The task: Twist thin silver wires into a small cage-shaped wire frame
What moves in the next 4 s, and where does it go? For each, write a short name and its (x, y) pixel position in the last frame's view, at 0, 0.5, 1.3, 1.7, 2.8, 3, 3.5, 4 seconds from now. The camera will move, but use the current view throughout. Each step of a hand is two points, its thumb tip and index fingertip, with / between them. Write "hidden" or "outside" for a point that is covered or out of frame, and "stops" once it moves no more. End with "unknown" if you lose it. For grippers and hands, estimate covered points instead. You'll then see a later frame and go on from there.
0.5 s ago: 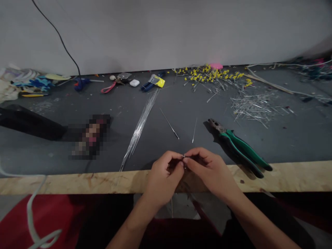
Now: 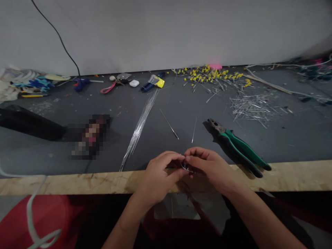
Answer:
small silver wire cage frame: (186, 165) (183, 160) (182, 156) (181, 154) (177, 151) (177, 150) (181, 152) (183, 152)
left hand: (184, 168)/(185, 159) (180, 161)/(182, 164) (180, 159)/(181, 162) (178, 157)/(179, 160) (174, 155)/(173, 155) (174, 154)/(173, 155) (177, 152)/(179, 151) (179, 150)/(178, 149)
right hand: (185, 155)/(184, 158) (186, 160)/(184, 165) (188, 154)/(184, 155) (185, 154)/(181, 155) (182, 151)/(178, 152) (181, 151)/(177, 151) (183, 153)/(180, 152) (187, 151)/(184, 149)

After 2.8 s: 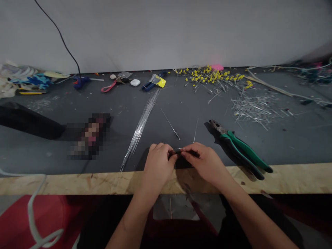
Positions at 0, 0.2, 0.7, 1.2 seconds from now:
left hand: (175, 155)/(175, 156) (175, 155)/(175, 156) (178, 153)/(181, 152) (181, 151)/(180, 150)

